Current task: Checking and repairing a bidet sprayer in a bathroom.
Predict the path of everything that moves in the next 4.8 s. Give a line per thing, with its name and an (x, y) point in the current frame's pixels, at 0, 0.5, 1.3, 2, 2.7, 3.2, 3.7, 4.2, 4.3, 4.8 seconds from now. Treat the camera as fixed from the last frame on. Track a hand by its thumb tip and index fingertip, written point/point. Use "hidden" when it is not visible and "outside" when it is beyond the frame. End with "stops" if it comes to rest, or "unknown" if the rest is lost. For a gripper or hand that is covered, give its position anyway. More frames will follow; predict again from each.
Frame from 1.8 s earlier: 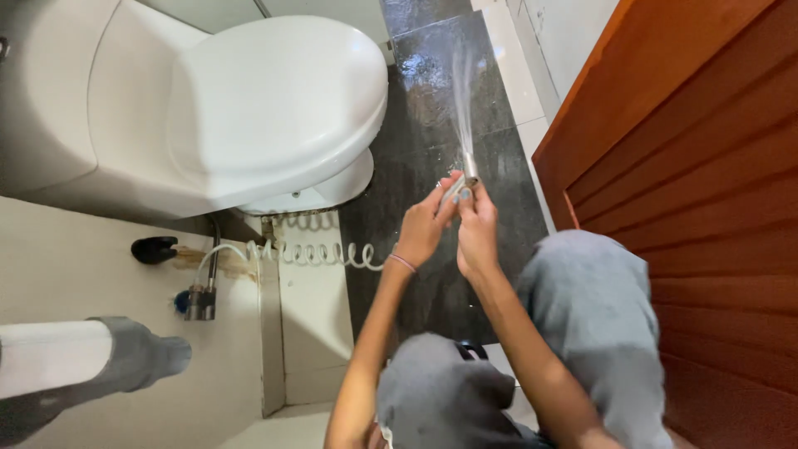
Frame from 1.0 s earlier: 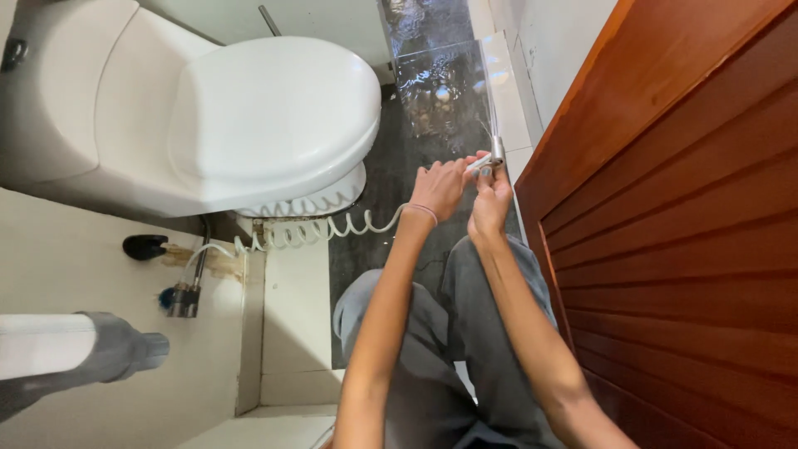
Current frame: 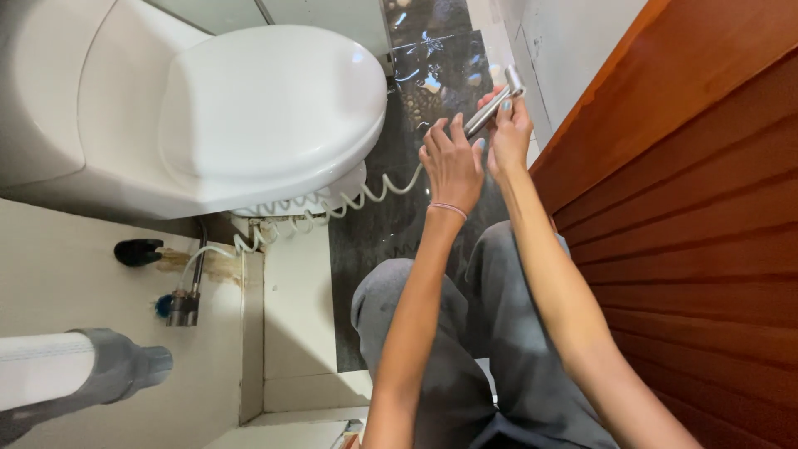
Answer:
chrome bidet sprayer with coiled hose: (494, 105) (496, 91) (481, 93) (469, 101) (509, 109) (500, 123) (465, 160) (481, 155) (484, 152) (476, 145)
left hand: (480, 144)/(457, 116) (467, 139)/(444, 113) (462, 147)/(452, 114) (468, 142)/(448, 131) (482, 140)/(479, 125) (472, 151)/(472, 147) (449, 178)/(442, 175) (461, 172)/(458, 167) (463, 169)/(461, 165) (458, 166)/(454, 165)
right hand: (506, 98)/(497, 87) (516, 76)/(508, 65) (490, 84)/(479, 75) (477, 95)/(466, 88) (520, 104)/(512, 91) (508, 118)/(500, 109) (471, 157)/(461, 150) (489, 153)/(480, 143) (489, 150)/(482, 140) (483, 143)/(473, 135)

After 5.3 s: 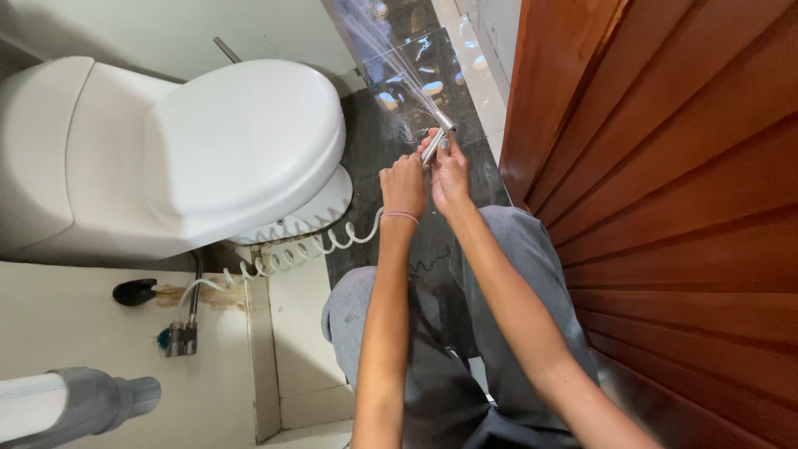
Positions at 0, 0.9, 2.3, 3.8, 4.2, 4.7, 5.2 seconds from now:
chrome bidet sprayer with coiled hose: (436, 140) (461, 141) (433, 137) (392, 215) (412, 208) (432, 195) (445, 184)
left hand: (422, 165)/(419, 168) (436, 165)/(439, 150) (418, 170)/(419, 164) (386, 238)/(387, 242) (402, 229)/(402, 234) (416, 214)/(416, 208) (422, 208)/(425, 188)
right hand: (443, 138)/(431, 131) (469, 141)/(460, 130) (438, 135)/(427, 128) (394, 214)/(383, 215) (414, 205)/(404, 203) (435, 194)/(427, 187) (451, 187)/(443, 175)

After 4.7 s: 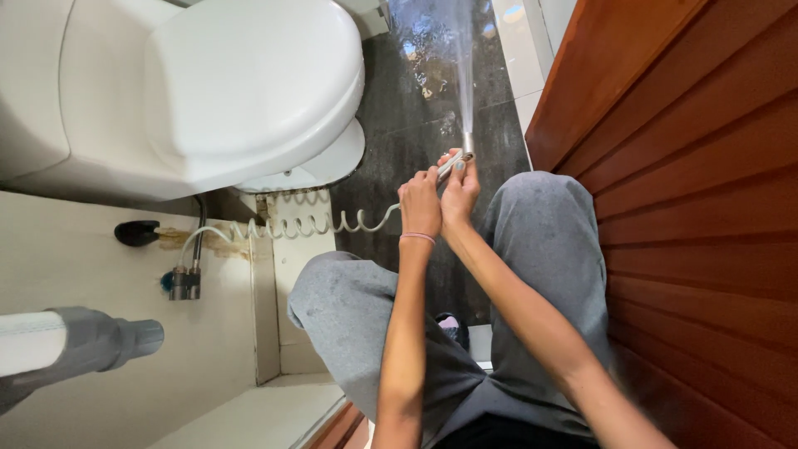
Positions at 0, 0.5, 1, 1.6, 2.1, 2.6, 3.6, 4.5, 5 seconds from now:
chrome bidet sprayer with coiled hose: (455, 161) (473, 150) (468, 144) (466, 120) (427, 80) (409, 141) (337, 124) (253, 213) (243, 223)
left hand: (436, 181)/(436, 173) (445, 175)/(451, 153) (442, 172)/(444, 145) (424, 154)/(425, 127) (402, 161)/(391, 138) (357, 169)/(347, 149) (325, 146)/(336, 142) (259, 225)/(237, 211) (262, 243)/(213, 223)
right hand: (459, 160)/(451, 152) (480, 154)/(472, 140) (476, 146)/(468, 132) (485, 113)/(478, 97) (444, 65)/(432, 55) (416, 130)/(405, 124) (334, 117)/(325, 116) (261, 215)/(252, 212) (249, 227)/(238, 221)

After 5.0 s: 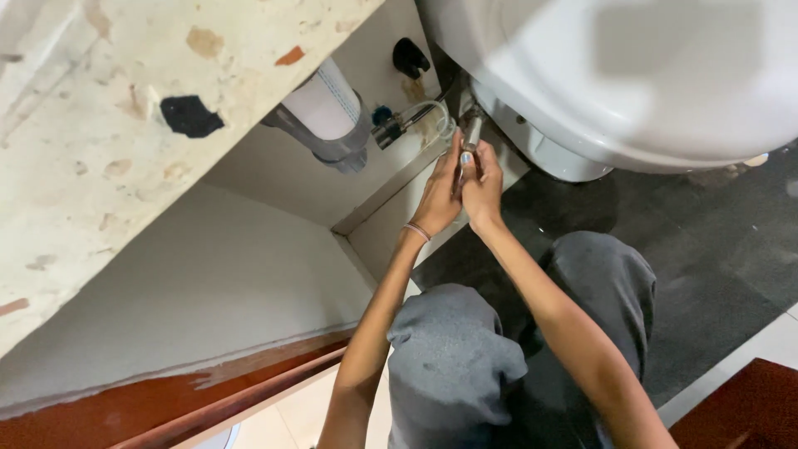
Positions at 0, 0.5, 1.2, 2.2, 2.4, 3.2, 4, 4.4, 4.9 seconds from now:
chrome bidet sprayer with coiled hose: (468, 150) (481, 96) (396, 21) (406, 29) (406, 27) (405, 34) hidden hidden outside
left hand: (460, 180)/(455, 128) (455, 116)/(483, 69) (421, 31)/(411, 20) (416, 53)/(416, 33) (424, 38)/(399, 16) (394, 2)/outside outside outside outside
right hand: (466, 156)/(465, 142) (479, 107)/(483, 78) (545, 105)/(544, 90) (542, 113)/(542, 97) (548, 110)/(546, 95) (550, 109)/(548, 94) (695, 104)/(712, 83) (731, 103)/(743, 81) (698, 109)/(716, 91)

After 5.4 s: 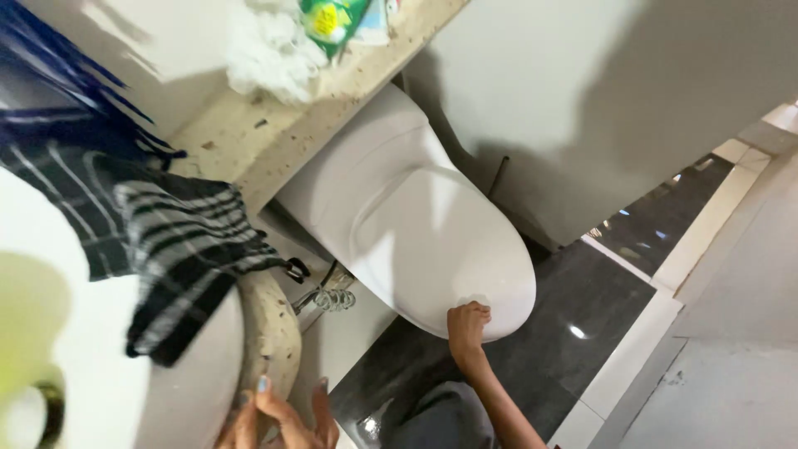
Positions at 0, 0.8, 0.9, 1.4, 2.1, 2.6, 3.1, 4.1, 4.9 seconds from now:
neon yellow plastic water dipper: hidden outside outside outside outside outside outside hidden (775, 242)
left hand: (313, 389)/(259, 382) outside/(202, 448) outside outside outside outside outside unknown
right hand: (473, 315)/(478, 305) (85, 367)/(53, 280) outside outside outside outside outside unknown

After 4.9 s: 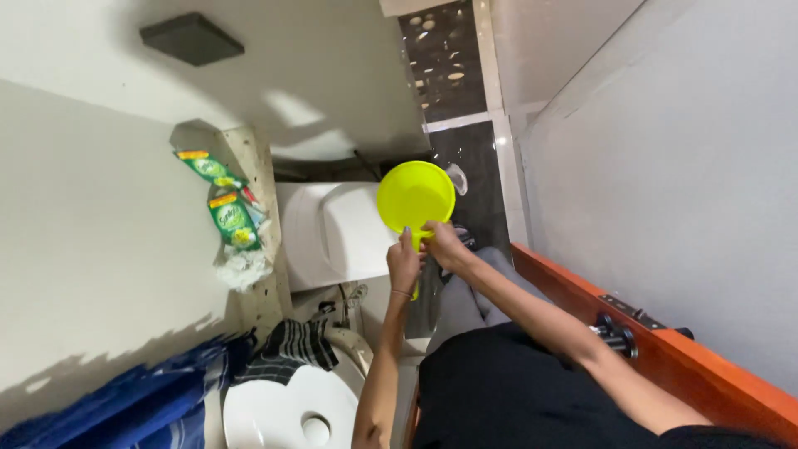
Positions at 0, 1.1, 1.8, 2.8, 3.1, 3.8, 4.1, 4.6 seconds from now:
neon yellow plastic water dipper: (416, 200) (458, 137) (482, 73) (488, 58) (506, 77) (474, 25) (491, 10) (495, 17)
left hand: (404, 224)/(421, 247) (450, 159)/(462, 185) (471, 87)/(474, 117) (487, 78)/(491, 104) (491, 90)/(489, 103) (442, 52)/(447, 62) (433, 37)/(443, 47) (439, 23)/(449, 32)
right hand: (424, 224)/(419, 225) (465, 164)/(461, 164) (476, 95)/(472, 98) (482, 85)/(471, 93) (504, 91)/(500, 99) (482, 42)/(480, 55) (496, 30)/(495, 42) (501, 33)/(501, 44)

